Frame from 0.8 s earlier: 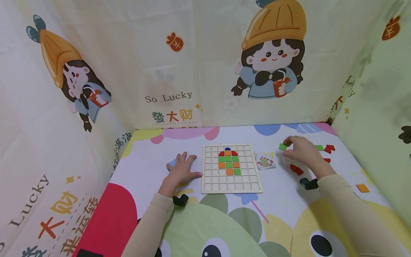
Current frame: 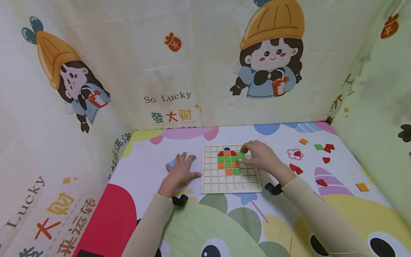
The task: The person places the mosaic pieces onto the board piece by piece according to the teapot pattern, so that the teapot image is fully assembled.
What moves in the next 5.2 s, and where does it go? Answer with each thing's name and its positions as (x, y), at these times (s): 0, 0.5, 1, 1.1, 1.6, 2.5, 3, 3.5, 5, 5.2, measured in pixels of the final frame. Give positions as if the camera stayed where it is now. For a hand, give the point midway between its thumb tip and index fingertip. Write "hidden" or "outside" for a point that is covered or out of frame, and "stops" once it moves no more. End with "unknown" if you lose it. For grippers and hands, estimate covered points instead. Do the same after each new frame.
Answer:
green square tile: (241, 154) (227, 166) (223, 172) stops
orange square tile: (303, 141) (303, 141) (303, 141) (303, 141) (303, 141) (303, 141) (303, 141) hidden (268, 142) (258, 146)
right hand: (243, 158) (228, 169) (225, 175) (226, 174) (223, 174) (230, 164) (262, 140) (301, 137) (267, 145) (257, 149)

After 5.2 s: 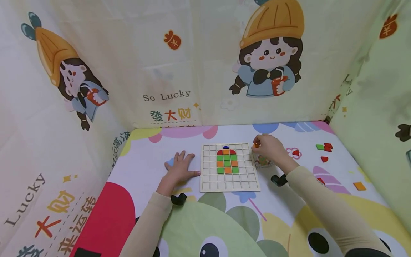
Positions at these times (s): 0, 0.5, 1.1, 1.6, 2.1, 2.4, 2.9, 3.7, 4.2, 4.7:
orange square tile: (257, 145) (234, 159) (222, 172) (221, 176) stops
right hand: (256, 147) (232, 163) (219, 177) (218, 179) (219, 179) (219, 180) (242, 162) (312, 144) (323, 151) (318, 154)

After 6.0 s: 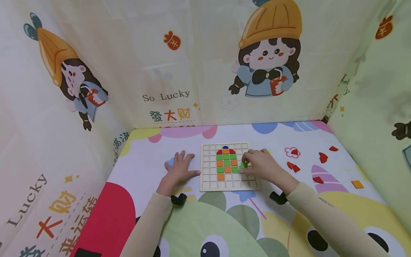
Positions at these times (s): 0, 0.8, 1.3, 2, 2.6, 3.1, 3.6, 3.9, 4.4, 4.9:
green square tile: (244, 165) (228, 176) stops
orange square tile: (357, 184) (357, 184) (357, 184) (357, 184) (358, 186) (359, 187) (345, 186) (332, 178) (305, 172) (279, 168)
right hand: (245, 168) (227, 178) (231, 178) (282, 170) (349, 181) (360, 190) (347, 188) (334, 181) (306, 176) (279, 173)

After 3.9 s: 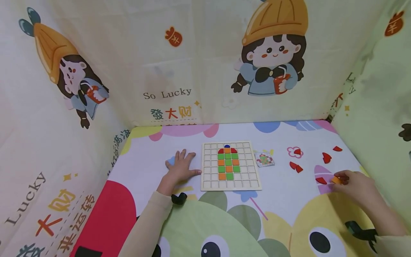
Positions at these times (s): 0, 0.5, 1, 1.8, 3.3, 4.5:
orange square tile: (336, 180) (308, 173) (282, 169) (243, 173) (237, 176) (237, 176)
red quarter-circle tile: (293, 165) (293, 165) (293, 165) (293, 165) (293, 165) (277, 163)
right hand: (337, 182) (309, 177) (282, 173) (244, 178) (262, 168) (278, 166)

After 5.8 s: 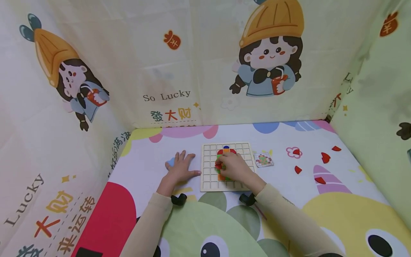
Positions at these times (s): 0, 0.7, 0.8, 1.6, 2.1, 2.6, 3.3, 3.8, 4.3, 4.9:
red quarter-circle tile: (298, 170) (298, 170) (298, 170) (298, 170) (298, 170) (298, 170) (296, 172) (276, 167) (249, 162) (224, 161)
right hand: (219, 169) (212, 172) (212, 172) (219, 168) (254, 166) (298, 175) (298, 175) (278, 170) (249, 163) (226, 161)

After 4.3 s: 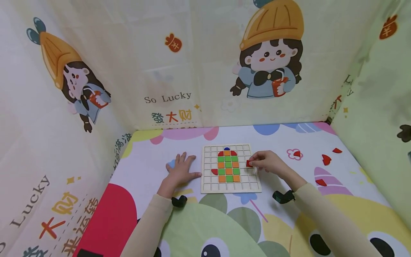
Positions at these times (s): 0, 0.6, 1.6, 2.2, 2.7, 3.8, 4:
red quarter-circle tile: (249, 163) (225, 162) (214, 166) stops
right hand: (250, 164) (226, 162) (213, 167) (216, 162) (242, 156) (297, 156) (297, 157)

